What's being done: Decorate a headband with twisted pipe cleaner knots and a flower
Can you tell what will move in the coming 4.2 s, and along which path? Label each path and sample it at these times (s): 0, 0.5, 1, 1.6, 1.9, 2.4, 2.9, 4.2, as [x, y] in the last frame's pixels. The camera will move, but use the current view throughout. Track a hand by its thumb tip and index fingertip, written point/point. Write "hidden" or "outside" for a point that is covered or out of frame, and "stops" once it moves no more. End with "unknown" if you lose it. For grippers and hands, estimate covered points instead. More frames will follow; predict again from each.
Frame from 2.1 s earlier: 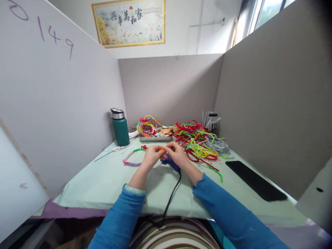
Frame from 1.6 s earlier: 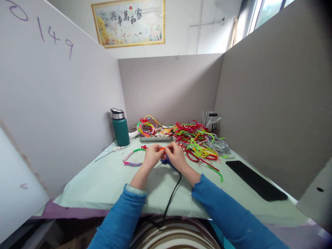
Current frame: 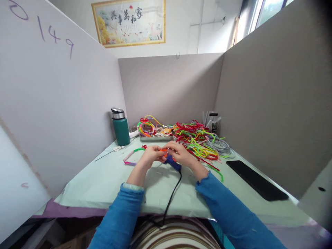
orange pipe cleaner knot: [163, 151] [164, 152] [163, 151] [163, 151] [165, 144] [163, 146] stops
left hand: [168, 152]/[165, 152] [169, 154]/[164, 155] [169, 153]/[163, 153] [164, 153]/[164, 152] [168, 147]/[163, 144] [166, 147]/[164, 147] stops

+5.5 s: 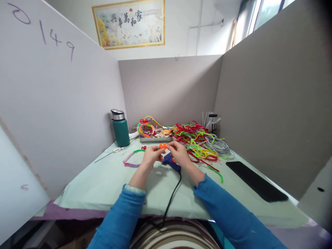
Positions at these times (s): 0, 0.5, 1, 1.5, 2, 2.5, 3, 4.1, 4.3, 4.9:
orange pipe cleaner knot: [163, 146] [162, 147] [161, 147] [163, 148] [163, 150] [164, 152] [164, 153] [163, 148] stops
left hand: [167, 149]/[165, 151] [167, 149]/[165, 152] [166, 149]/[164, 151] [168, 151]/[165, 153] [167, 154]/[166, 155] [166, 157]/[166, 158] [169, 157]/[168, 159] [168, 150]/[165, 153] [169, 152]/[166, 152] [168, 150]/[165, 150]
right hand: [168, 146]/[168, 148] [167, 147]/[167, 148] [166, 147]/[167, 150] [166, 147]/[168, 151] [167, 150]/[166, 150] [168, 153]/[167, 153] [165, 152]/[164, 152] [166, 147]/[168, 149] stops

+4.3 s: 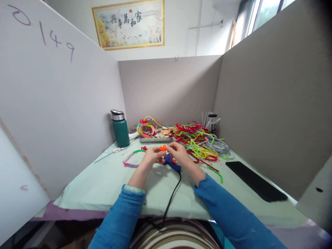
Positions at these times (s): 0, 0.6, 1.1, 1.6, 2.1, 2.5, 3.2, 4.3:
orange pipe cleaner knot: [163, 148] [163, 148] [162, 147] [164, 147] [161, 147] [156, 142] [154, 141] [151, 140]
blue hot glue gun: [170, 161] [170, 161] [170, 161] [170, 161] [170, 161] [167, 159] [173, 139] [171, 144]
left hand: [168, 153]/[166, 153] [167, 150]/[165, 150] [167, 150]/[164, 151] [167, 149]/[165, 150] [165, 147]/[163, 149] [157, 144]/[156, 145] [155, 142]/[153, 143] [153, 143]/[151, 144]
right hand: [166, 147]/[168, 150] [166, 148]/[167, 151] [166, 149]/[166, 150] [167, 146]/[168, 148] [168, 146]/[167, 148] [169, 166]/[172, 159] [173, 142]/[170, 142] [167, 147]/[168, 156]

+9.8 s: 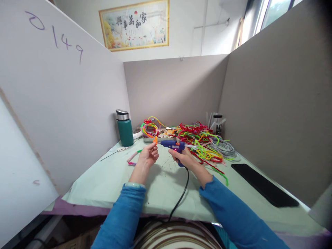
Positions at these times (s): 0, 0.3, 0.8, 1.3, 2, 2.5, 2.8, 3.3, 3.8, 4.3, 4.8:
orange pipe cleaner knot: [156, 140] [155, 140] [156, 141] [157, 141] [170, 149] [171, 148] [166, 146] stops
blue hot glue gun: [174, 146] [174, 146] [175, 145] [166, 163] [165, 167] stops
multicolored pipe cleaner headband: [137, 153] [137, 153] [137, 153] [137, 153] [137, 153] [141, 151] [147, 140] [152, 140] stops
left hand: [157, 143]/[154, 145] [156, 142]/[154, 145] [158, 142]/[155, 146] [159, 142]/[156, 145] [168, 151]/[167, 147] [151, 161]/[152, 161] [156, 146]/[157, 146] [165, 151]/[165, 149] [166, 153]/[166, 150] stops
right hand: [169, 150]/[175, 159] [169, 151]/[174, 159] [170, 149]/[175, 157] [165, 171]/[170, 165] [170, 151]/[170, 151] [171, 149]/[172, 152] [166, 147]/[167, 151] stops

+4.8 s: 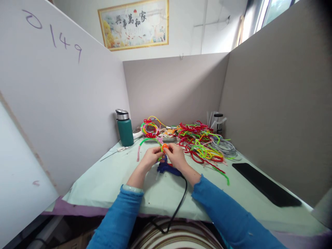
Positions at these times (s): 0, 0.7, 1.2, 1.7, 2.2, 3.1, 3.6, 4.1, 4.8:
orange pipe cleaner knot: [165, 147] [160, 142] [160, 141] [159, 141] [163, 143] [164, 145] [164, 144] [164, 144] [162, 143]
left hand: [167, 153]/[168, 151] [163, 147]/[162, 145] [163, 146]/[162, 144] [159, 142]/[160, 145] [163, 145]/[163, 149] [167, 150]/[167, 150] [164, 150]/[165, 153] [166, 149]/[167, 147] [163, 147]/[164, 145]
right hand: [165, 148]/[165, 151] [164, 146]/[166, 144] [160, 151]/[162, 156] [158, 153]/[161, 154] [165, 146]/[164, 149] [165, 148]/[166, 151] [165, 147]/[166, 152] [164, 146]/[165, 149] [163, 147]/[164, 147]

